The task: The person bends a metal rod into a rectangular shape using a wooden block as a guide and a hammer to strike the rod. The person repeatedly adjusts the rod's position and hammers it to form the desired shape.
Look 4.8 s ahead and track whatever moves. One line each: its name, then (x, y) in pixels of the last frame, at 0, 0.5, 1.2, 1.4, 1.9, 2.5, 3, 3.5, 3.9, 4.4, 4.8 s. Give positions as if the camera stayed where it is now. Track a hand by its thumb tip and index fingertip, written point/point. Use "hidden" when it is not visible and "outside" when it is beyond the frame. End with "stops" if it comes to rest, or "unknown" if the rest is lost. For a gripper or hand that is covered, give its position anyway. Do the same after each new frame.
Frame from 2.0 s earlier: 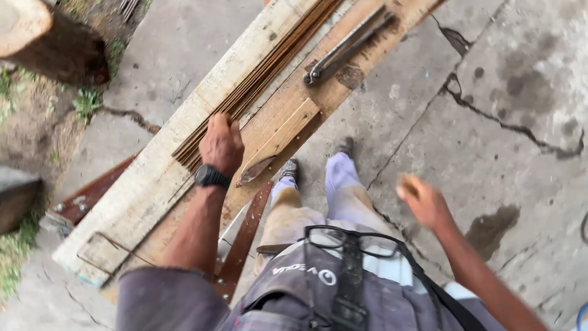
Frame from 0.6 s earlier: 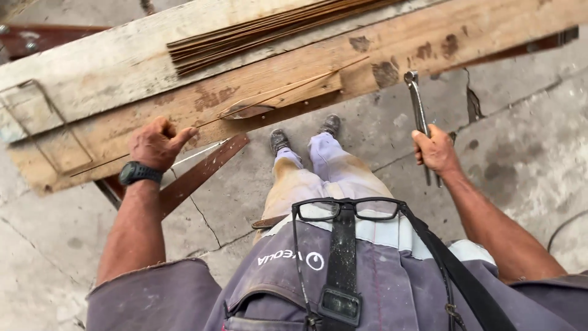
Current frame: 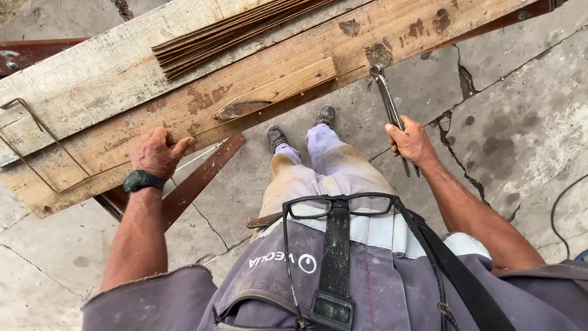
long steel pincers: (393, 118) (395, 117) (409, 82) (403, 78) (396, 76) (368, 109) (357, 122) (353, 124) (339, 127) (331, 127) (332, 125)
thin rusty metal rod: (216, 127) (207, 135) (225, 131) (224, 134) (226, 133) (228, 130) (220, 129) stops
left hand: (192, 141)/(169, 148) (187, 146)/(166, 151) (212, 133)/(198, 136) (214, 134)/(199, 136) (214, 132)/(201, 141) (215, 130)/(202, 135) stops
right hand: (388, 126)/(390, 134) (389, 125)/(391, 131) (407, 92)/(393, 95) (403, 87)/(388, 93) (397, 85)/(389, 99) (362, 143)/(364, 141) (347, 137)/(341, 144) (334, 147)/(334, 148) (313, 146)/(313, 147) (303, 141)/(303, 142) (304, 141)/(305, 143)

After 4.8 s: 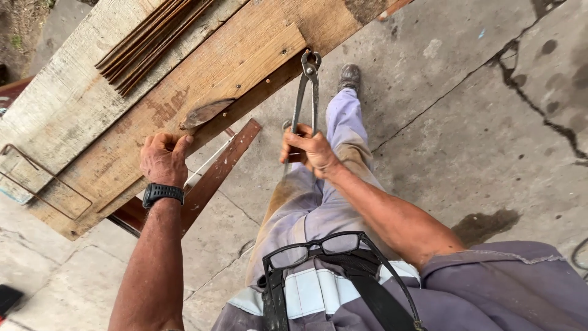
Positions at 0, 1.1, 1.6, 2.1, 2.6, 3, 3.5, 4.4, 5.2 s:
long steel pincers: (305, 112) (251, 83) (360, 2) outside outside (399, 20) (390, 29) (368, 80) (328, 117)
thin rusty metal rod: (198, 131) (170, 107) (276, 85) (336, 27) (353, 8) (363, 7) (361, 15) (331, 55) (326, 72)
left hand: (191, 137)/(179, 143) (236, 128)/(235, 121) (174, 154)/(196, 145) (223, 119)/(230, 123) (225, 113)/(239, 128) (225, 116)/(226, 131) (226, 119)/(226, 129) stops
right hand: (283, 133)/(287, 135) (264, 115)/(269, 118) (379, 9)/(397, 17) outside outside (410, 25)/(423, 41) (376, 37)/(383, 53) (397, 122)/(407, 112) (316, 164)/(320, 160)

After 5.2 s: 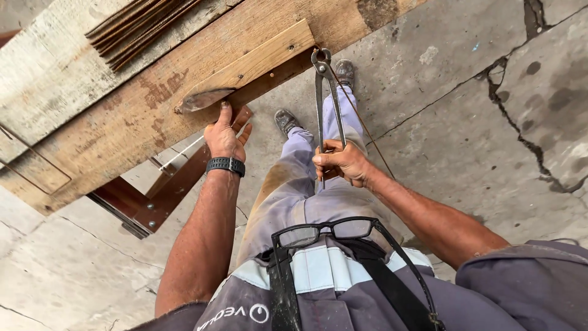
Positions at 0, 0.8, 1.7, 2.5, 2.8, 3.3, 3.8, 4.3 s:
long steel pincers: (329, 115) (316, 114) (326, 121) (385, 82) (369, 56) (320, 8) outside outside
thin rusty metal rod: (331, 69) (326, 71) (331, 75) (323, 50) (289, 70) (275, 72) (293, 60) (296, 59)
left hand: (227, 102)/(227, 112) (227, 102)/(227, 115) (226, 101)/(231, 109) (214, 109)/(225, 116) (244, 161)/(253, 148) (267, 103)/(282, 110) (271, 89)/(286, 105) (268, 81)/(292, 94)
right hand: (313, 159)/(317, 155) (293, 156)/(297, 154) (315, 158)/(304, 148) (356, 128)/(356, 131) (369, 101)/(374, 104) (342, 26)/(347, 23) (358, 20)/(372, 14) (369, 12)/(387, 7)

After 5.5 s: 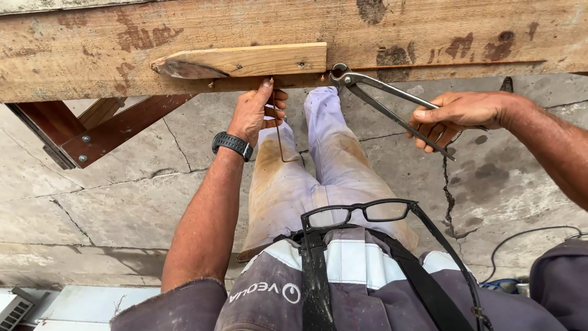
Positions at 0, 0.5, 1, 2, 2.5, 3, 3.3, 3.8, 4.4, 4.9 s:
long steel pincers: (397, 106) (368, 124) (327, 135) (302, 127) (297, 127) (307, 140) (363, 148) (365, 156) (353, 162) (369, 66)
thin rusty metal rod: (317, 74) (316, 72) (316, 74) (314, 75) (314, 78) (310, 81) (313, 84) (306, 83) (274, 74) (250, 108)
left hand: (269, 79)/(284, 98) (271, 80)/(286, 96) (272, 80)/(287, 99) (273, 82)/(288, 101) (273, 85)/(288, 105) (270, 87)/(284, 109) (270, 89)/(283, 112) (279, 102)/(286, 110) (260, 117)/(264, 108) (199, 105)/(218, 121)
right hand: (416, 115)/(411, 138) (373, 168)/(382, 163) (305, 175)/(309, 169) (265, 158)/(269, 155) (257, 154)/(262, 153) (282, 174)/(274, 153) (334, 173)/(329, 166) (334, 177)/(336, 178) (334, 210)/(339, 211) (348, 90)/(359, 88)

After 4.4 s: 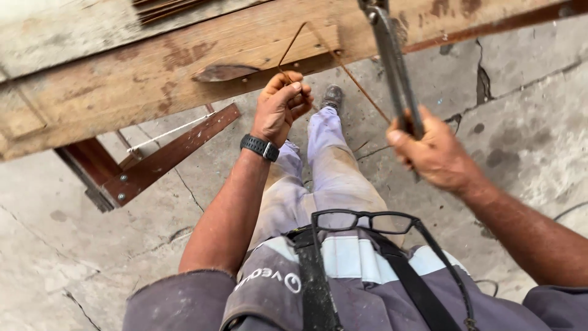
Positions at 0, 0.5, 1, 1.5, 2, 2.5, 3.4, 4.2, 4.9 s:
long steel pincers: (397, 78) (381, 18) (354, 23) (396, 19) (408, 69) (404, 59) (361, 108) (333, 110) (322, 109)
thin rusty metal rod: (307, 41) (287, 83) (292, 85) (295, 83) (295, 85) (292, 86) (302, 85) stops
left hand: (300, 83)/(301, 78) (244, 88)/(261, 102) (243, 92)/(257, 111) (243, 82)/(262, 102) (244, 81)/(267, 92) (244, 85)/(261, 93) (249, 83)/(272, 91) stops
right hand: (390, 133)/(395, 134) (368, 44)/(376, 41) (349, 43)/(360, 38) (399, 42)/(399, 49) (427, 76)/(406, 82) (428, 61)/(408, 73) (356, 141)/(358, 143) (311, 138)/(311, 140) (297, 131)/(294, 135)

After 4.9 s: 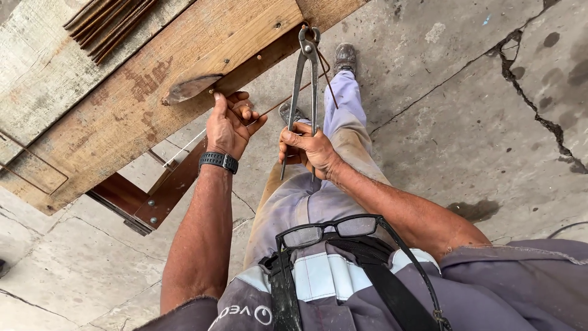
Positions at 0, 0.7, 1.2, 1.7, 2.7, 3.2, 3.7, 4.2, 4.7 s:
long steel pincers: (305, 99) (309, 99) (359, 49) (342, 43) (289, 9) outside outside (389, 18) (390, 13)
thin rusty metal rod: (274, 75) (272, 77) (272, 79) (271, 78) (284, 92) (297, 92) (302, 91) (300, 90) (299, 87)
left hand: (216, 94)/(246, 94) (215, 94)/(245, 95) (213, 94)/(244, 99) (215, 94)/(240, 101) (249, 81)/(269, 85) (259, 79)/(275, 102) (262, 72)/(282, 80) (263, 71)/(278, 73) (261, 70)/(276, 72)
right hand: (281, 132)/(281, 135) (290, 134)/(288, 135) (351, 99)/(357, 97) (335, 82)/(339, 80) (343, 46)/(342, 41) (316, 16)/(319, 5) (320, 21)/outside (414, 28)/(395, 31) (414, 5)/(413, 33)

